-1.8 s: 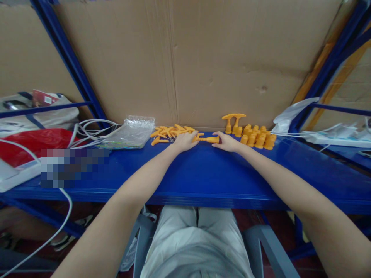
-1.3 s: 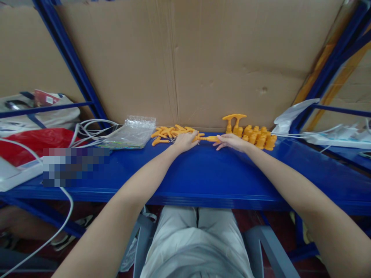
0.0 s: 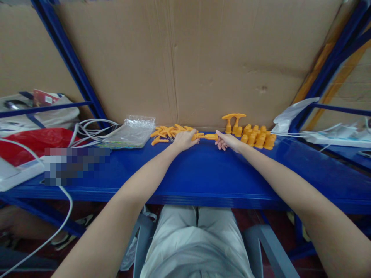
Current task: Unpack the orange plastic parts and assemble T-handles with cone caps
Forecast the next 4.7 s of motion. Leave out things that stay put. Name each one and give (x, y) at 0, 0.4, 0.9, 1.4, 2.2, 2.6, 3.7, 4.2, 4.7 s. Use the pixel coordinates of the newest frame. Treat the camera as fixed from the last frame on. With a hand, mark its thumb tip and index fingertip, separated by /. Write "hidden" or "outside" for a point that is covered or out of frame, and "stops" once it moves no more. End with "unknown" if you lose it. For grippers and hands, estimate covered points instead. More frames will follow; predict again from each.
orange T-handle corkscrew: (198, 136) (197, 135) (198, 135) (198, 136) (198, 136) (198, 136) (206, 128) (223, 114) (220, 117)
orange cone cap: (212, 137) (211, 136) (211, 138) (211, 136) (211, 137) (211, 137) (213, 136) (222, 129) (220, 129)
left hand: (197, 139)/(195, 133) (196, 138)/(194, 133) (198, 139)/(194, 133) (198, 139)/(194, 132) (199, 139)/(194, 133) (199, 139)/(194, 133) (201, 139)/(206, 126) (198, 140)/(204, 131) (197, 140)/(203, 134)
right hand: (213, 128)/(216, 143) (213, 138)/(212, 134) (212, 134)/(215, 141) (211, 138)/(211, 134) (212, 136)/(212, 139) (212, 133)/(213, 142) (211, 142)/(206, 137) (221, 126)/(218, 123) (219, 128)/(215, 125)

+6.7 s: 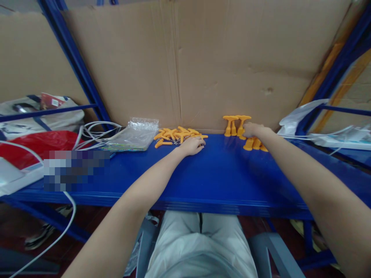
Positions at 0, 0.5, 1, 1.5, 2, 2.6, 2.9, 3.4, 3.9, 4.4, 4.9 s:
orange cone cap: (243, 135) (242, 137) (241, 138) (234, 141) (234, 142) (231, 143) (228, 142) (222, 144) (218, 143) stops
left hand: (202, 146)/(205, 147) (209, 151)/(208, 151) (214, 153)/(211, 153) (211, 149)/(211, 145) (200, 145)/(204, 144) (200, 147)/(200, 147) (200, 147)/(198, 147) (200, 148)/(198, 146) (199, 142)/(200, 138) stops

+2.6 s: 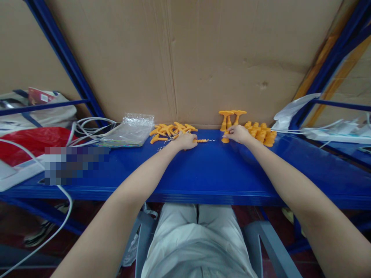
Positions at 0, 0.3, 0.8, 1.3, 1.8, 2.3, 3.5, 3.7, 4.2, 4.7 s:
orange cone cap: (225, 138) (223, 137) (217, 139) (213, 138) (213, 137) stops
left hand: (195, 142)/(195, 142) (195, 142)/(194, 142) (195, 143)/(194, 142) (194, 137)/(196, 133) (195, 137)/(197, 132) (195, 137)/(196, 131) stops
right hand: (222, 136)/(225, 135) (222, 139)/(222, 136) (219, 139)/(213, 136) (214, 140)/(209, 134) (213, 140)/(208, 131) (214, 131)/(216, 136) (213, 135)/(212, 134) (213, 137)/(213, 133) (212, 132)/(217, 138) (211, 137)/(213, 133)

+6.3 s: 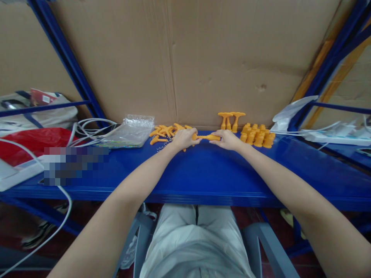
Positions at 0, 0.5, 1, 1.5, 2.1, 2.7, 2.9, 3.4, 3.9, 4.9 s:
right hand: (208, 141)/(208, 138) (208, 140)/(208, 130) (212, 139)/(211, 132) (213, 140)/(213, 138) (210, 140)/(209, 139) (211, 140)/(209, 137) (211, 139)/(211, 139) (209, 141)/(211, 142) (210, 139)/(208, 137) (210, 140)/(209, 139)

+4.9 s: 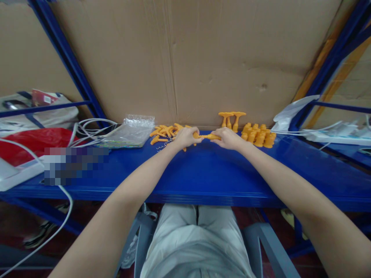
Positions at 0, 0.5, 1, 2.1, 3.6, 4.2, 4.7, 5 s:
orange T-handle corkscrew: (197, 137) (198, 136) (198, 137) (198, 138) (198, 130) (204, 127) (218, 117) (218, 114)
orange cone cap: (214, 137) (216, 136) (215, 138) (213, 139) (211, 139) (210, 137) (212, 133) (216, 127)
left hand: (200, 138)/(197, 134) (201, 137)/(198, 132) (201, 138)/(198, 133) (199, 140)/(196, 135) (197, 136)/(199, 128) (197, 135)/(208, 127) (195, 133)/(205, 123) (192, 133)/(200, 126)
right hand: (210, 140)/(209, 138) (209, 141)/(212, 142) (208, 141)/(214, 144) (209, 142)/(206, 139) (207, 142)/(207, 138) (208, 140)/(203, 138) (215, 124)/(210, 122) (217, 120)/(212, 117)

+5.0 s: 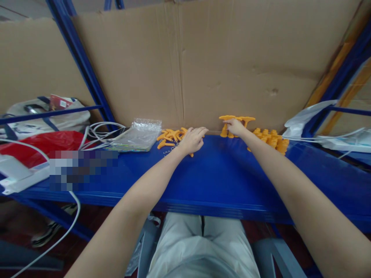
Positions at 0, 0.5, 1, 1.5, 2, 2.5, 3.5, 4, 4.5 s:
orange T-handle corkscrew: (226, 119) (223, 120) (222, 121) (224, 120) (223, 122) (222, 121) (224, 121) (217, 128) (212, 141)
left hand: (200, 138)/(208, 130) (200, 139)/(208, 132) (201, 139)/(209, 132) (201, 140)/(209, 133) (201, 140)/(209, 133) (201, 140)/(208, 133) (201, 140)/(208, 134) (200, 141)/(203, 142) (198, 146)/(199, 148)
right hand: (225, 125)/(219, 122) (225, 127)/(218, 123) (223, 126)/(216, 123) (226, 127)/(219, 123) (225, 129)/(219, 125) (225, 131)/(219, 127) (224, 136)/(220, 132) (225, 137)/(219, 135) (225, 140)/(218, 139)

